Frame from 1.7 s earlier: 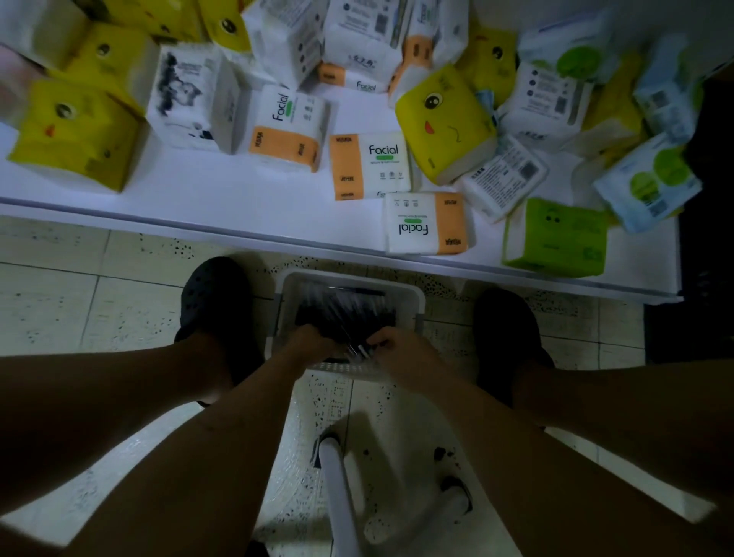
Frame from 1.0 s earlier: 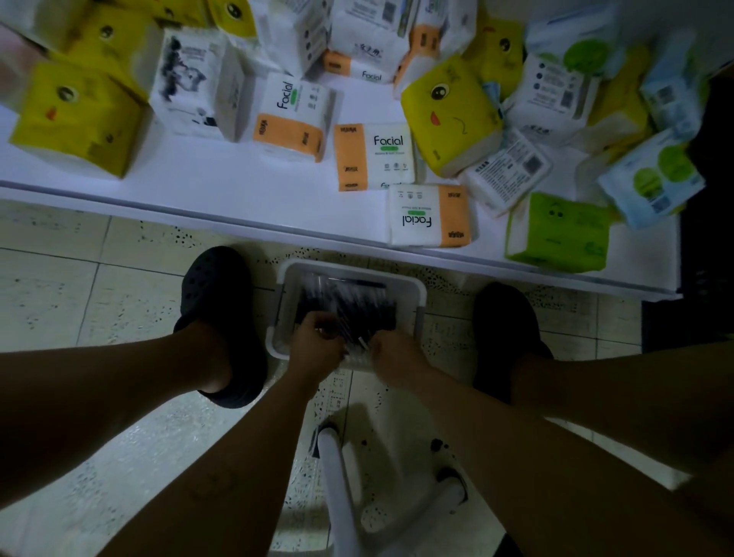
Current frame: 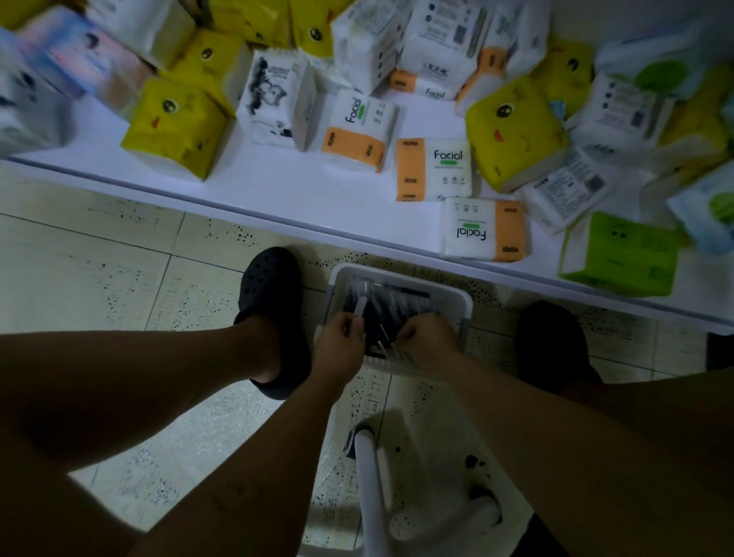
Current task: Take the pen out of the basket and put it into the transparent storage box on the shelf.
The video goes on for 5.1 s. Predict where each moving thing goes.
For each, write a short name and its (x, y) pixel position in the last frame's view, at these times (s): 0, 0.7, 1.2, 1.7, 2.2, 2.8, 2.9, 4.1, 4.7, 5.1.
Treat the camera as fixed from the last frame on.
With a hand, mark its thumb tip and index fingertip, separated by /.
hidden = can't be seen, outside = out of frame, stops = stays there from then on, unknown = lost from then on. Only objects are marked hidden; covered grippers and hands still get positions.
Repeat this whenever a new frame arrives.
black pen with clear cap: (356, 317) (417, 310) (603, 324) hidden hidden hidden hidden hidden hidden hidden
black pen with clear cap: hidden (469, 313) (693, 269) hidden hidden hidden hidden hidden hidden hidden
left hand: (359, 317)/(364, 325) (430, 303)/(428, 309) (705, 253)/(686, 242) unknown
right hand: (399, 343)/(396, 349) (458, 330)/(466, 354) outside/(706, 282) unknown

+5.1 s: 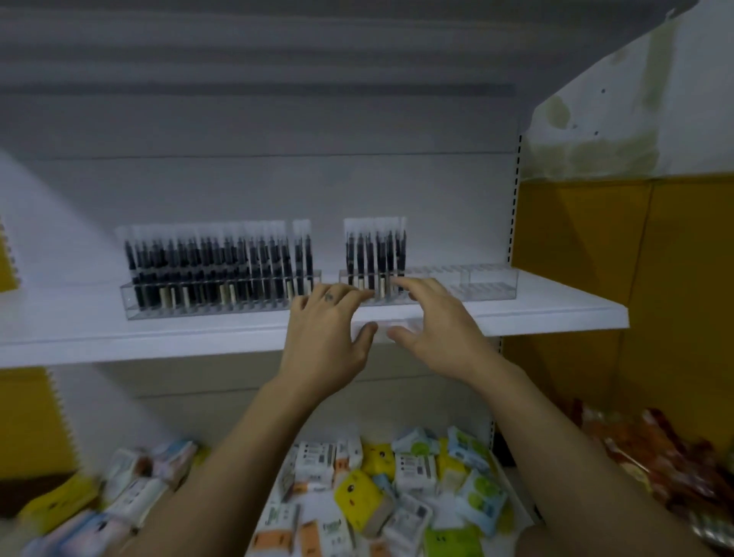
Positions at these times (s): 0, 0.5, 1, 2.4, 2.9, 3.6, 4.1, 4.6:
left hand: (373, 322)/(369, 289) (339, 455)/(332, 411) outside/(303, 552) outside outside outside outside outside
right hand: (386, 323)/(390, 271) (350, 462)/(353, 413) outside outside outside outside outside outside

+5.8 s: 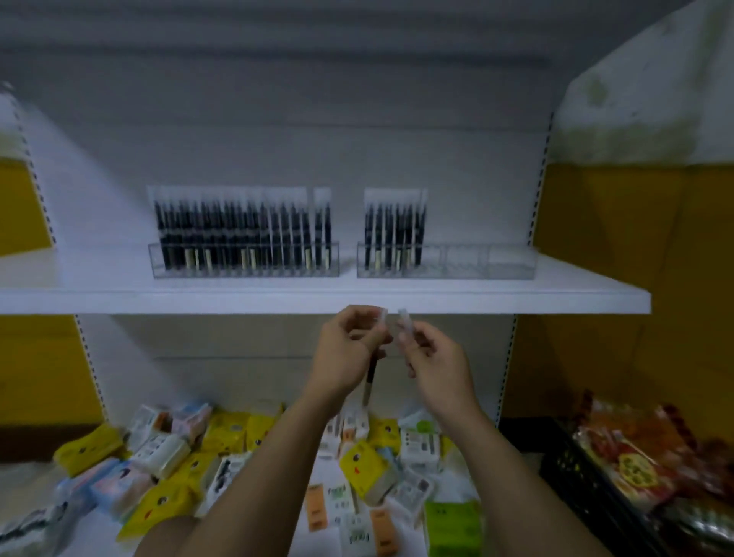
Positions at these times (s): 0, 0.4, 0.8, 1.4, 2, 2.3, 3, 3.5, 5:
black pen with clear cap: (373, 362) (407, 255) (417, 202) (413, 211) (411, 234) (413, 231) (413, 231) (413, 231) hidden
black pen with clear cap: (408, 335) (440, 272) (441, 207) (424, 225) (421, 234) (423, 229) (423, 229) (423, 229) hidden
left hand: (384, 322)/(384, 318) (414, 213)/(418, 187) (426, 163)/(425, 145) (421, 169)/(422, 155) (415, 200)/(418, 186) (411, 205)/(413, 169) (380, 337)/(372, 301) (342, 476)/(333, 441) outside
right hand: (399, 329)/(391, 329) (429, 229)/(426, 218) (441, 179)/(452, 145) (422, 198)/(427, 171) (433, 227)/(425, 172) (422, 234)/(436, 170) (391, 336)/(394, 295) (356, 482)/(360, 440) outside

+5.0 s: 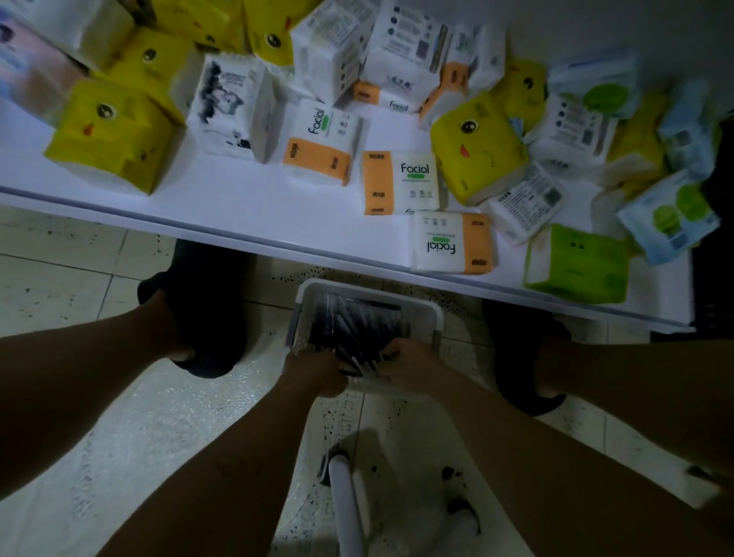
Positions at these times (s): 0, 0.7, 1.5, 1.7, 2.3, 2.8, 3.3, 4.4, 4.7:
black pen with clear cap: hidden hidden (320, 342) (322, 336) (360, 310) (467, 261) hidden hidden hidden
black pen with clear cap: hidden hidden hidden hidden (397, 331) (525, 297) hidden hidden hidden
left hand: (341, 375)/(341, 355) (335, 365)/(338, 362) (312, 364)/(320, 355) (316, 347)/(328, 348) (359, 345)/(371, 336) (485, 282)/(494, 306) unknown
right hand: (379, 366)/(389, 367) (384, 368)/(385, 363) (369, 384)/(356, 360) (362, 372)/(361, 364) (405, 356)/(402, 343) (529, 307)/(522, 299) unknown

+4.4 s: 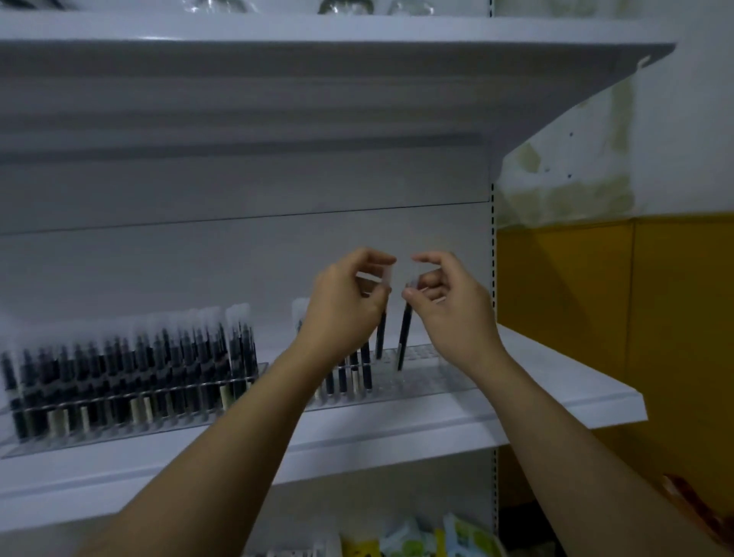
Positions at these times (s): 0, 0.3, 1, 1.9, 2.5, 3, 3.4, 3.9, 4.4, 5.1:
black pen with clear cap: (382, 312) (377, 299) (374, 315) (373, 333) (373, 337) (373, 337) (373, 337) hidden hidden hidden
black pen with clear cap: (406, 320) (397, 300) (385, 323) (388, 334) stops
left hand: (388, 278)/(395, 258) (381, 263)/(386, 246) (374, 282)/(377, 270) (376, 299)/(369, 285) (346, 342)/(339, 307) outside/(291, 504) outside outside outside outside
right hand: (403, 285)/(412, 256) (395, 271)/(402, 245) (386, 309)/(375, 274) (390, 333)/(385, 277) (372, 361)/(378, 297) outside/(317, 484) outside outside outside outside

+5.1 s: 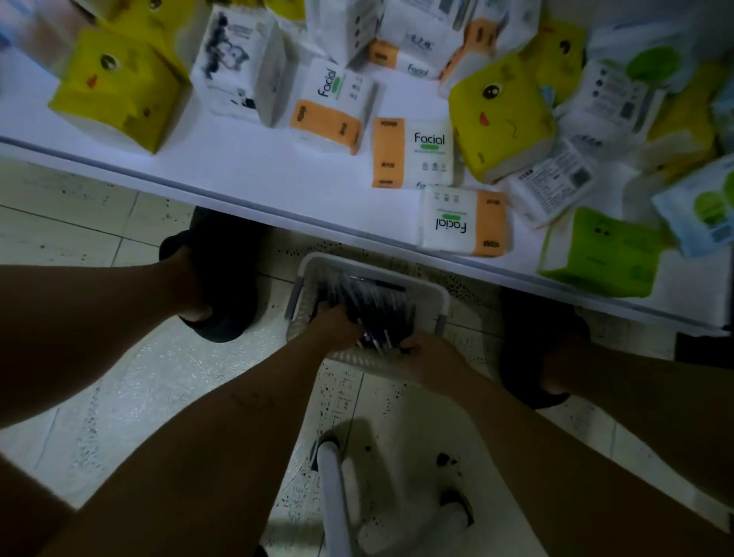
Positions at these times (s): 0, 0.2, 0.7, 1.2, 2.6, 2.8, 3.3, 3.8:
black pen with clear cap: hidden hidden hidden (350, 315) (337, 318) (337, 309) (346, 308) (675, 281)
black pen with clear cap: hidden hidden hidden hidden hidden hidden (420, 326) outside
left hand: (365, 325)/(364, 310) (375, 325)/(368, 301) (363, 323)/(358, 323) (343, 335)/(347, 315) (338, 321)/(345, 318) (350, 303)/(349, 313) (358, 293)/(366, 304) outside
right hand: (395, 354)/(400, 347) (398, 353)/(398, 350) (388, 352)/(387, 353) (381, 351)/(384, 347) (374, 350)/(382, 348) (388, 354)/(393, 364) (396, 348)/(399, 350) (698, 326)/outside

